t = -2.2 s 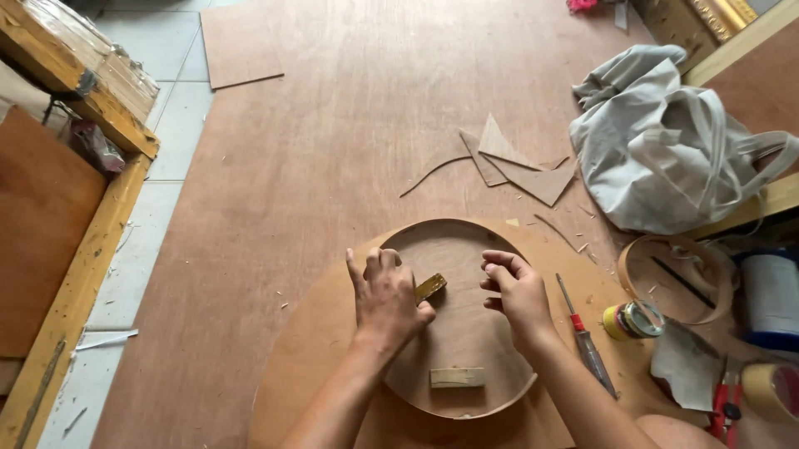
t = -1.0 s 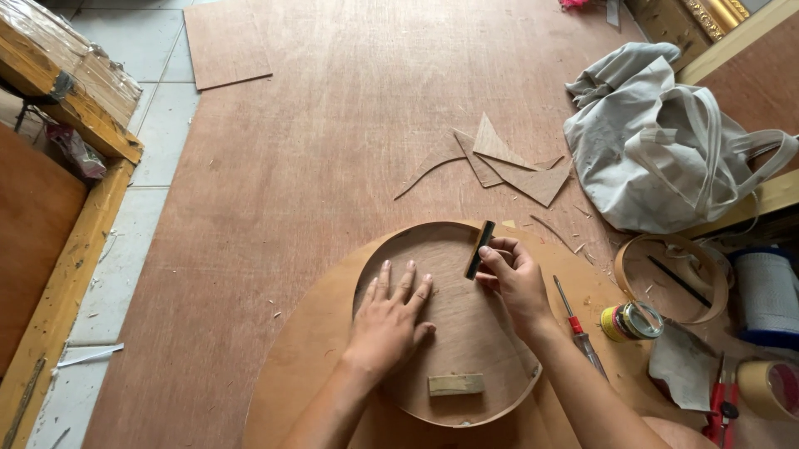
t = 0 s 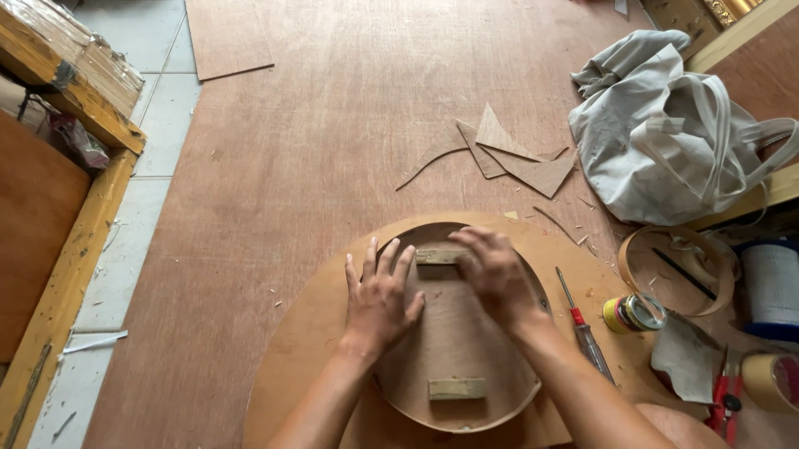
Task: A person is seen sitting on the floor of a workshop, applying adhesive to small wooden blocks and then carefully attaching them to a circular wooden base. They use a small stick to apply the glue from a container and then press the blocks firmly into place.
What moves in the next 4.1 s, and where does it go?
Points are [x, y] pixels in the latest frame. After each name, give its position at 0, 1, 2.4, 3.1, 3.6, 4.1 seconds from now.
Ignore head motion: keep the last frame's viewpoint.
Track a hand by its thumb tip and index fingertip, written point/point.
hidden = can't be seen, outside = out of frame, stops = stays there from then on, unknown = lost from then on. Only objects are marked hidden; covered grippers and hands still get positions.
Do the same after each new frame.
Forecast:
left hand: [418, 297]/[412, 251] [420, 307]/[419, 259] [423, 311]/[432, 258] [435, 310]/[434, 260] [437, 311]/[433, 259] [442, 311]/[435, 260]
right hand: [455, 258]/[453, 242] [475, 279]/[465, 254] [481, 288]/[466, 257] [460, 293]/[452, 261] stops

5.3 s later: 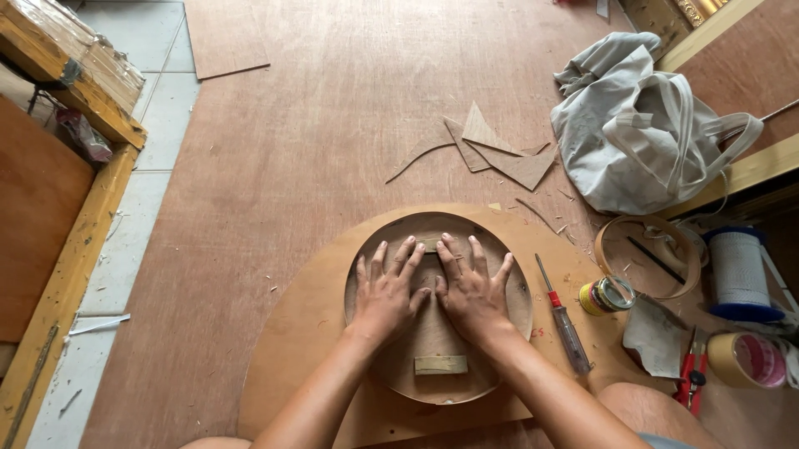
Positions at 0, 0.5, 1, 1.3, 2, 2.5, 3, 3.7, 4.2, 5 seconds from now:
left hand: [428, 294]/[422, 248] [371, 232]/[371, 245] [450, 280]/[477, 247] [422, 249]/[429, 233] [423, 285]/[413, 243] [436, 266]/[442, 259] [583, 422]/[558, 340] outside outside outside
right hand: [442, 280]/[440, 246] [441, 278]/[440, 244] [487, 223]/[477, 207] [453, 232]/[430, 223] [454, 280]/[446, 246] [443, 266]/[441, 232] [595, 277]/[526, 252] outside outside outside

